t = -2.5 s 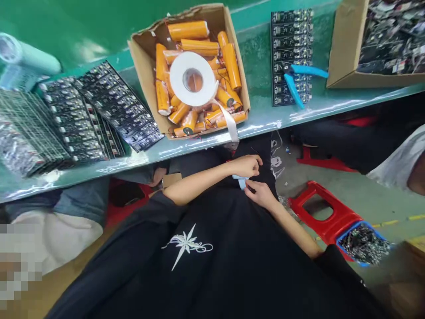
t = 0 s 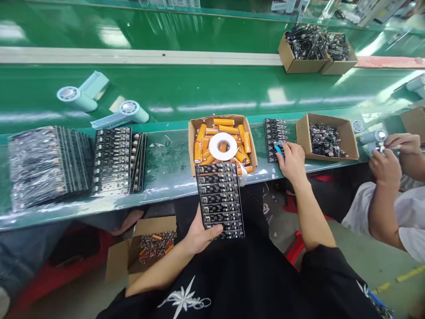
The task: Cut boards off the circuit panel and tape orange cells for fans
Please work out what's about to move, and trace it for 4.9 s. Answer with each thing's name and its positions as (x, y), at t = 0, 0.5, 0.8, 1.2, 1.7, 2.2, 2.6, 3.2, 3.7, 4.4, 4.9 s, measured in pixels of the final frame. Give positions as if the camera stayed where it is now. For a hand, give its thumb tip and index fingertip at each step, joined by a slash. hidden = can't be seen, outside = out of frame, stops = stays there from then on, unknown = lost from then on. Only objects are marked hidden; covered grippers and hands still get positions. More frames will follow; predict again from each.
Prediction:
black circuit board panel: (220, 199) (163, 158) (159, 161) (167, 161) (193, 166) (182, 164) (192, 172) (189, 185) (204, 197) (197, 190) (208, 198)
blue-handled cutters: (279, 150) (244, 192) (241, 195) (242, 196) (243, 206) (238, 198) (241, 202) (241, 206) (242, 212) (237, 203) (241, 204)
left hand: (219, 226)/(214, 201) (208, 196)/(177, 167) (207, 202)/(185, 174) (208, 203)/(187, 177) (210, 204)/(210, 188) (212, 202)/(205, 195) (214, 206)/(211, 197) (203, 205)/(202, 190) (211, 207)/(212, 200) (212, 201)/(209, 191) (213, 215)/(218, 208)
right hand: (280, 152)/(283, 142) (240, 201)/(236, 176) (237, 202)/(229, 181) (237, 202)/(229, 185) (242, 216)/(227, 207) (233, 203)/(225, 191) (236, 207)/(226, 198) (237, 213)/(228, 204) (239, 219)/(226, 213) (232, 207)/(225, 196) (242, 210)/(233, 213)

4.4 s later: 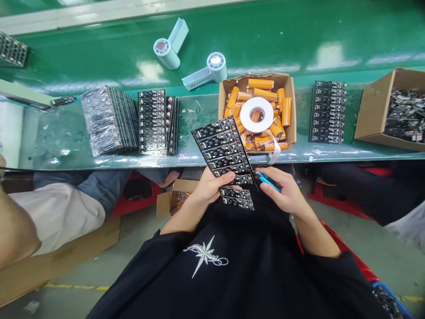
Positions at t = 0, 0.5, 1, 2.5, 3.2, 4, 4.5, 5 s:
black circuit board panel: (226, 161) (237, 171) (236, 173) (235, 208) (339, 122) (337, 112) stops
blue-handled cutters: (267, 182) (271, 183) (270, 183) (274, 184) (321, 201) (330, 122) stops
white tape roll: (257, 115) (257, 115) (257, 115) (257, 115) (257, 115) (252, 112) (201, 129) (228, 143)
left hand: (240, 175)/(237, 164) (240, 189)/(244, 183) (236, 172)/(235, 165) (245, 174)/(250, 176) (354, 80)/(353, 67) (252, 134)/(256, 123) (198, 148)/(205, 137) (211, 152)/(230, 146)
right hand: (261, 185)/(253, 172) (272, 190)/(260, 191) (262, 185)/(255, 173) (281, 188)/(268, 194) (323, 204)/(320, 197) (275, 151)/(276, 139) (247, 146)/(237, 145) (257, 137)/(253, 122)

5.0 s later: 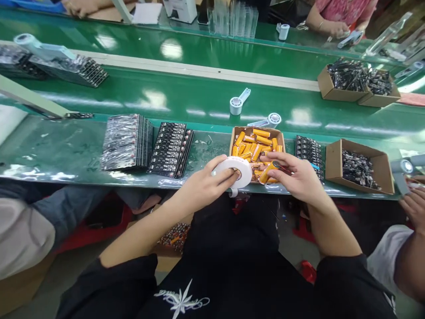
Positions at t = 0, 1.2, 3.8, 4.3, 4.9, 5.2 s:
white tape roll: (234, 172) (263, 156) stops
orange battery cell: (268, 173) (297, 161) (331, 117) (323, 123) (316, 129) (324, 131)
light blue open fan housing: (268, 121) (268, 121) (310, 126) (312, 126) (314, 125) (317, 127)
left hand: (221, 178)/(238, 175) (266, 169)/(268, 160) (298, 126)/(298, 129) unknown
right hand: (263, 171)/(260, 160) (294, 161)/(292, 151) (323, 123)/(325, 115) unknown

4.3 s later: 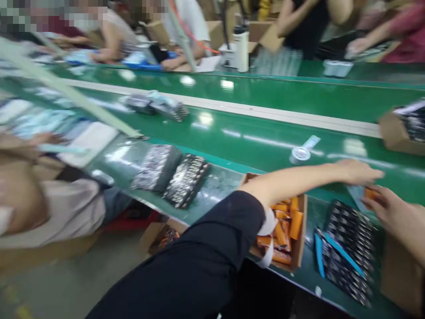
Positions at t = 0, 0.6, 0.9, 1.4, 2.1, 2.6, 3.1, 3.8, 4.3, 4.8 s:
white tape roll: (267, 222) (267, 222) (267, 222) (267, 222) (267, 222) (254, 214) (226, 208) (237, 226) (237, 230) (233, 229)
orange battery cell: (372, 192) (360, 193) (373, 202) (377, 194) (381, 184) (420, 218) stops
light blue open fan housing: (352, 188) (357, 186) (360, 192) (370, 189) (369, 176) (403, 204) stops
orange battery cell: hidden hidden hidden hidden hidden hidden hidden (267, 208) (270, 222) (277, 215)

